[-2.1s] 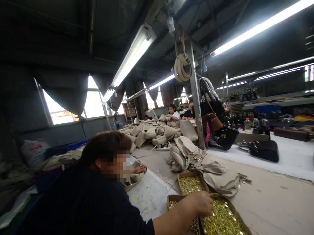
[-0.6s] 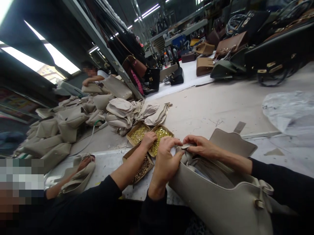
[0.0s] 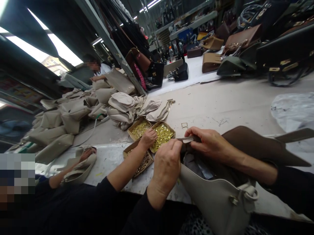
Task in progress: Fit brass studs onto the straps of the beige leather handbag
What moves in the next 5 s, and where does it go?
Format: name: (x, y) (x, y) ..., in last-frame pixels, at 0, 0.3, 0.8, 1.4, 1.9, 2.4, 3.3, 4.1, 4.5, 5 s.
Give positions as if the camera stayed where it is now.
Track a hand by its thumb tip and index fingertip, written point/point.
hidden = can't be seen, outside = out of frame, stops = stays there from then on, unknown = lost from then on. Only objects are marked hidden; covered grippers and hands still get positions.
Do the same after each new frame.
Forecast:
beige leather handbag: (221, 189) (218, 191) (213, 195) (217, 196) (218, 197) (221, 195) (218, 192) (219, 190) (216, 191) (216, 191)
left hand: (177, 151)/(182, 151) (175, 153)/(180, 152) (180, 159)/(181, 154) (183, 162)/(183, 157) (182, 159)/(184, 156) (183, 156)/(184, 157) (182, 153)/(185, 157) (187, 152)/(187, 153) (184, 152)/(184, 155) (183, 151)/(184, 156)
right hand: (193, 144)/(186, 140) (188, 147)/(183, 145) (187, 153)/(186, 148) (186, 155)/(190, 148) (189, 154)/(192, 149) (191, 152)/(194, 148) (189, 152)/(191, 146) (194, 151)/(192, 146) (192, 151)/(189, 146) (191, 151)/(189, 146)

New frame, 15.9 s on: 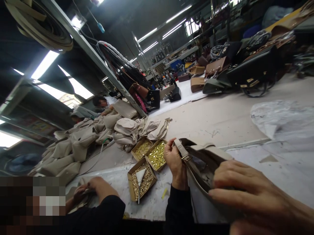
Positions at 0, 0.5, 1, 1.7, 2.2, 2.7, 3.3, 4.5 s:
beige leather handbag: (209, 180) (210, 173) (206, 175) (206, 171) (208, 168) (209, 172) (211, 171) (212, 173)
left hand: (171, 142)/(168, 141) (177, 152)/(174, 145) (222, 219)/(203, 179) (201, 149)/(200, 144) unknown
right hand: (230, 225)/(216, 198) (245, 178)/(226, 177) (217, 142)/(206, 144) (223, 141)/(215, 140) (224, 141)/(215, 135) (222, 142)/(215, 136) (218, 144)/(213, 141) (220, 144)/(216, 144)

